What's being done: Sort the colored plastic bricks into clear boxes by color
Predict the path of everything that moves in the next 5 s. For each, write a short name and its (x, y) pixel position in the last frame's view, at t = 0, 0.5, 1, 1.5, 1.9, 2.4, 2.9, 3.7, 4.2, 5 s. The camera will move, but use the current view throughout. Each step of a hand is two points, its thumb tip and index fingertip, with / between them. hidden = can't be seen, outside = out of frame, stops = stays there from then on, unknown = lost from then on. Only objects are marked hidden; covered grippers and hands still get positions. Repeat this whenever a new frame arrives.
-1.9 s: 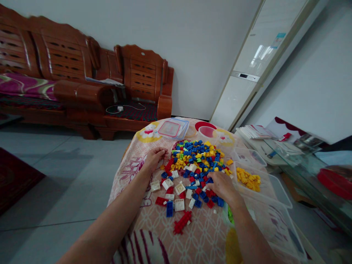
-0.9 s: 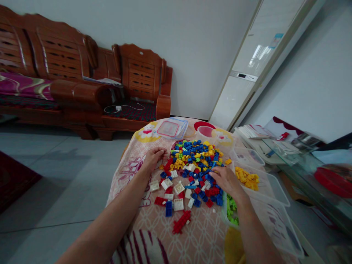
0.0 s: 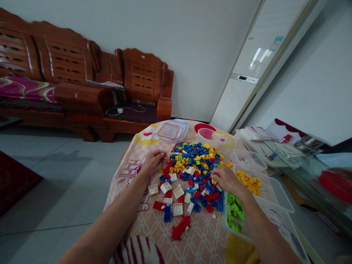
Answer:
small blue brick: hidden (211, 177) (231, 168) (250, 159) (250, 159) (250, 159) hidden hidden hidden hidden

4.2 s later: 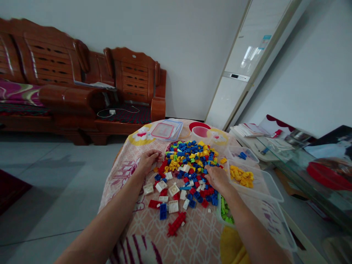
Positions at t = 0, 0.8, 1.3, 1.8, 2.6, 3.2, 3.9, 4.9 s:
right hand: (207, 176)/(206, 170) (238, 157)/(243, 154) (216, 176)/(215, 177) (215, 178)/(214, 177) (233, 158)/(234, 154) (206, 181)/(206, 182) (229, 161)/(230, 160) (207, 186)/(208, 186)

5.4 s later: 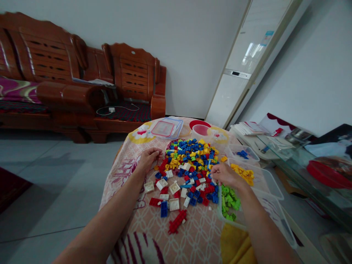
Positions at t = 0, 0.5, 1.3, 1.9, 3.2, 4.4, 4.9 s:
right hand: (213, 177)/(213, 179) (237, 156)/(237, 154) (213, 191)/(204, 179) (207, 175)/(201, 173) (225, 163)/(222, 162) (210, 180)/(210, 183) (209, 177)/(206, 175)

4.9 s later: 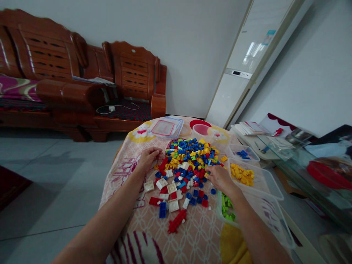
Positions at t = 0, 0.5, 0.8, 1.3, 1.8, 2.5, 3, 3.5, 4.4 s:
right hand: (209, 177)/(206, 174) (210, 175)/(206, 172) (207, 181)/(206, 183) (204, 178)/(205, 181) (242, 154)/(243, 152) (211, 187)/(209, 189) (208, 187)/(206, 190) (241, 156)/(240, 150) (208, 184)/(206, 189)

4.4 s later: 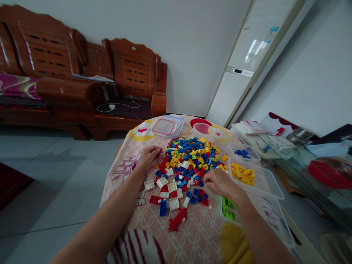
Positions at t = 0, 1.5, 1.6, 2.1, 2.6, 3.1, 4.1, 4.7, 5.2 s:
small white brick: hidden hidden hidden hidden hidden hidden hidden (192, 179) (203, 167)
right hand: (209, 183)/(206, 187) (244, 154)/(246, 148) (235, 156)/(233, 153) (196, 179)/(194, 181) (197, 178)/(196, 180) (199, 170)/(197, 170) (220, 159)/(217, 158) (194, 186)/(193, 183) (203, 169)/(202, 167)

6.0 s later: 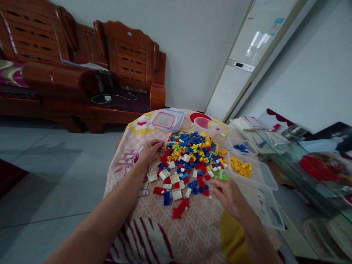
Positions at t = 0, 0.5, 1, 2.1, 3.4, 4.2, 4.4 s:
long red brick piece: (180, 208) (180, 208) (180, 209) hidden (203, 182) stops
clear box of green bricks: (251, 199) (251, 199) (251, 199) (251, 199) (251, 199) (254, 202) (258, 203)
right hand: (212, 188)/(209, 191) (210, 202)/(206, 201) (189, 209)/(186, 210) (164, 197)/(157, 190) (178, 178)/(174, 174) (222, 195)/(221, 186) (226, 195)/(222, 186)

